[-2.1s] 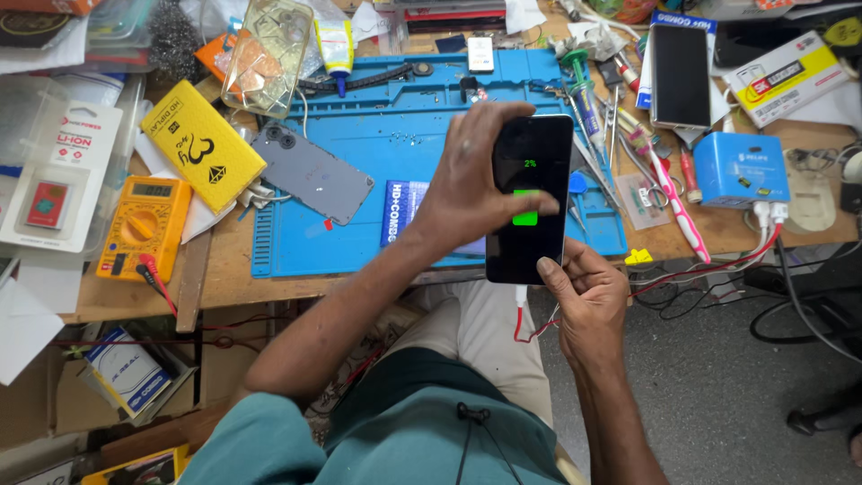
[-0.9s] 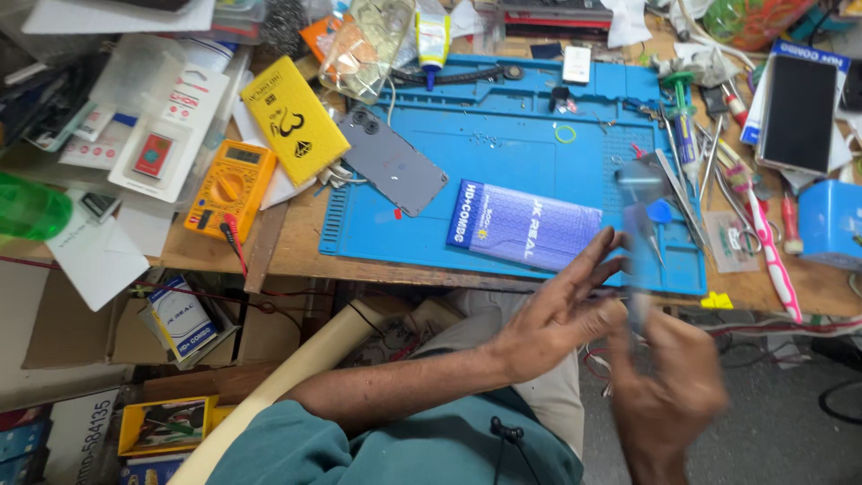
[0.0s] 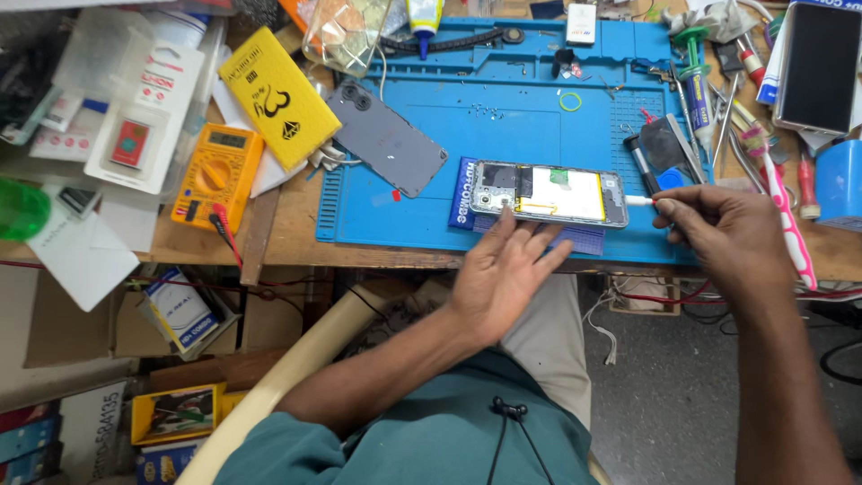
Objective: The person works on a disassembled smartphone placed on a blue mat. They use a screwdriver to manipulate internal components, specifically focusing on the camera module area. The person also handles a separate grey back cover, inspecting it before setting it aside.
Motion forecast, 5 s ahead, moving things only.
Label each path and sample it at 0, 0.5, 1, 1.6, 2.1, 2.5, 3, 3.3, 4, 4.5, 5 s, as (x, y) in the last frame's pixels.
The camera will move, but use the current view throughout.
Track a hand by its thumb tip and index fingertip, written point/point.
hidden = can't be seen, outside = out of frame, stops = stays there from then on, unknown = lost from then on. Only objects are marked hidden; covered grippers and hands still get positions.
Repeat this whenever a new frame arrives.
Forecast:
smartphone with open back: (548, 193) (533, 186) (527, 186) (531, 202) stops
grey phone back cover: (387, 139) (387, 139) (387, 139) (473, 178) (449, 98) (515, 173) (521, 192) (512, 205) (509, 216) (465, 235) (463, 249)
red charging cable with white plug: (663, 203) (659, 219) (695, 265) stops
left hand: (503, 210)/(543, 198) (527, 259)/(517, 174) (523, 262)/(515, 174) (439, 202)/(487, 148) (441, 87)/(449, 82) (534, 151)/(524, 139) (544, 162)/(537, 158) (539, 175)/(530, 171) (513, 145)/(529, 130) (508, 264)/(525, 233) (507, 279)/(525, 268)
right hand: (661, 205)/(657, 197) (617, 219)/(627, 195) (541, 269)/(566, 197) (627, 289)/(669, 230) (627, 197)/(646, 166) (588, 157)/(588, 152) (617, 142)/(591, 162) (585, 166)/(581, 171) (597, 215)/(600, 192) (552, 253)/(555, 232) (543, 260)/(547, 247)

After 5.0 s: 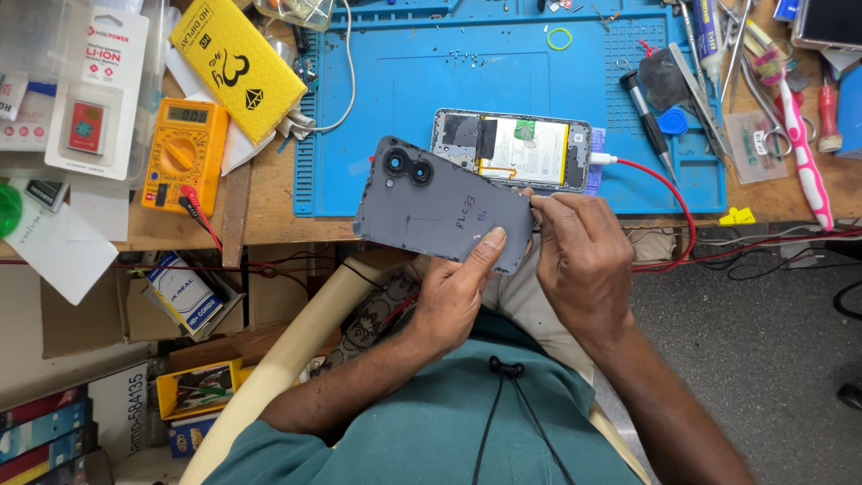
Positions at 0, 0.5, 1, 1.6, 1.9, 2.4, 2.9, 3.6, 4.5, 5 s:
grey phone back cover: (443, 206) (440, 237) (442, 259) (440, 241) (451, 269) (427, 227) (430, 217) (320, 123) stops
black and silver screwdriver: (649, 124) (649, 124) (649, 124) (649, 124) (649, 124) (649, 124) (649, 124) (622, 134) outside (559, 6)
left hand: (496, 235)/(517, 222) (496, 251)/(507, 239) (489, 264)/(497, 225) (493, 255)/(509, 229) (496, 272)/(505, 227) (479, 254)/(497, 255) (481, 241)/(494, 254) (290, 154)/(219, 80) (461, 204)/(427, 119) (456, 207)/(426, 114)
right hand: (535, 211)/(538, 196) (532, 224)/(529, 204) (524, 224)/(523, 205) (530, 216)/(533, 199) (517, 232)/(523, 219) (526, 221)/(526, 201) (529, 215)/(523, 200) (633, 142)/(646, 127) (533, 23)/outside (545, 47)/outside

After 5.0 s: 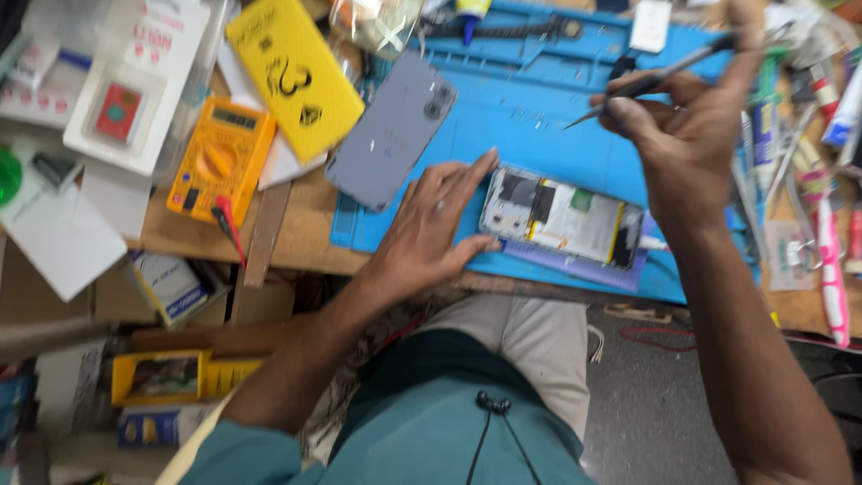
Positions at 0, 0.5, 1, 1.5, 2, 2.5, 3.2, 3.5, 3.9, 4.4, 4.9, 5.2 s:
black and silver screwdriver: (649, 82) (572, 233) (566, 232) (566, 237) (561, 237) (562, 238) (560, 237) (560, 241) (558, 241) (556, 245) (537, 237) (531, 237)
left hand: (492, 250)/(487, 151) (497, 253)/(498, 161) (498, 249)/(495, 163) (499, 249)/(496, 163) (498, 246)/(497, 162) (481, 246)/(491, 226) (482, 246)/(485, 222) (482, 245)/(484, 221) (482, 246)/(482, 222) (481, 247)/(482, 221) (497, 251)/(500, 169) (497, 248)/(501, 172)
right hand: (619, 114)/(725, 23) (540, 236)/(616, 210) (535, 234)/(607, 211) (536, 238)/(609, 218) (530, 238)/(607, 217) (533, 239)/(613, 218) (533, 238)/(616, 218) (532, 241)/(618, 223) (532, 240)/(634, 232) (529, 244)/(631, 238) (514, 239)/(594, 220) (511, 239)/(584, 212)

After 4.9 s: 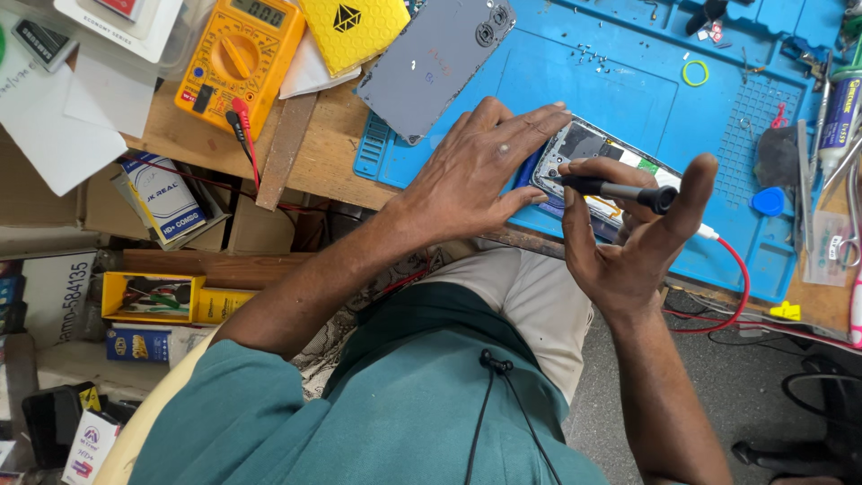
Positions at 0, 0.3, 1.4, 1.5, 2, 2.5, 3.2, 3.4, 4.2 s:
black and silver screwdriver: (610, 189) (605, 186) (583, 155) (581, 154) (581, 156) (588, 148) (580, 152) (582, 152) (760, 30)
left hand: (539, 204)/(564, 110) (540, 201)/(564, 113) (538, 199)/(559, 117) (536, 198)/(560, 117) (537, 195)/(571, 122) (542, 202)/(578, 111) (542, 200)/(575, 105) (544, 200)/(578, 104) (546, 204)/(581, 99)
right hand: (568, 191)/(701, 171) (565, 191)/(693, 160) (554, 166)/(611, 103) (557, 170)/(605, 114) (558, 167)/(601, 118) (562, 157)/(604, 106) (547, 164)/(587, 107) (549, 160)/(589, 109) (736, 36)/outside

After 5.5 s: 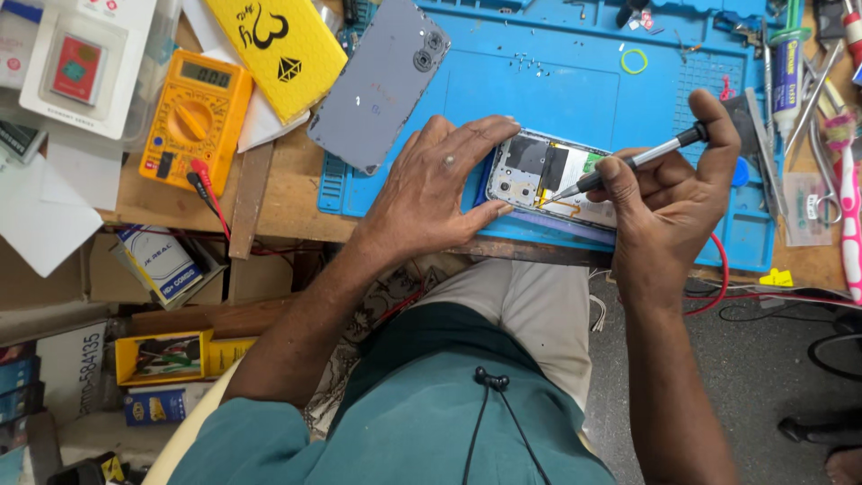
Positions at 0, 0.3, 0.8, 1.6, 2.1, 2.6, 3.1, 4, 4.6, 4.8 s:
black and silver screwdriver: (629, 164) (620, 164) (622, 162) (621, 164) (623, 166) (606, 188) (557, 201) (563, 184) (570, 182) (573, 181)
right hand: (604, 154)/(693, 107) (595, 157)/(680, 108) (597, 156)/(681, 108) (601, 165)/(685, 113) (600, 170)/(690, 121) (571, 193)/(658, 154) (548, 207)/(573, 167) (544, 189)/(578, 140) (542, 187)/(583, 128) (545, 187)/(586, 132)

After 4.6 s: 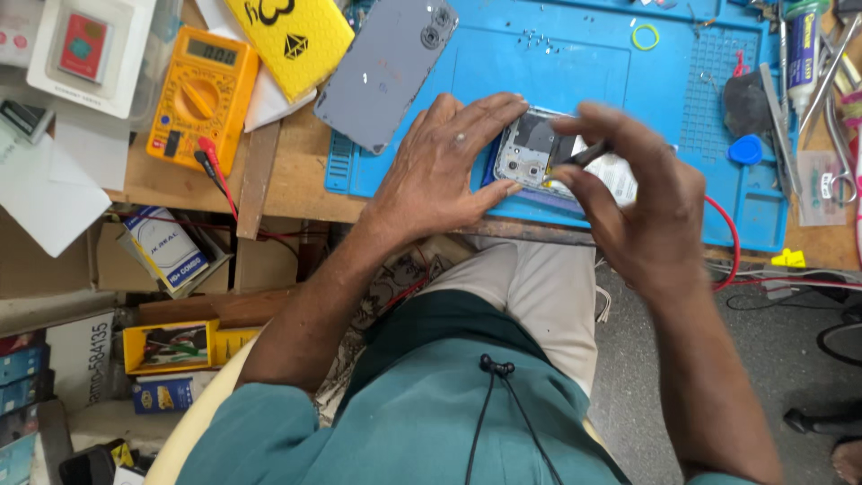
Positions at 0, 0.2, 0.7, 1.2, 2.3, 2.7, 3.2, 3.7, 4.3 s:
black and silver screwdriver: (585, 156) (588, 155) (589, 155) (592, 155) outside (664, 18) (620, 171) (612, 171) (610, 171)
right hand: (555, 163)/(600, 98) (557, 162)/(603, 102) (555, 177)/(590, 121) (551, 169)/(598, 101) outside (640, 41)/outside (590, 171)/(692, 143) (580, 172)/(669, 143) (584, 170)/(675, 143)

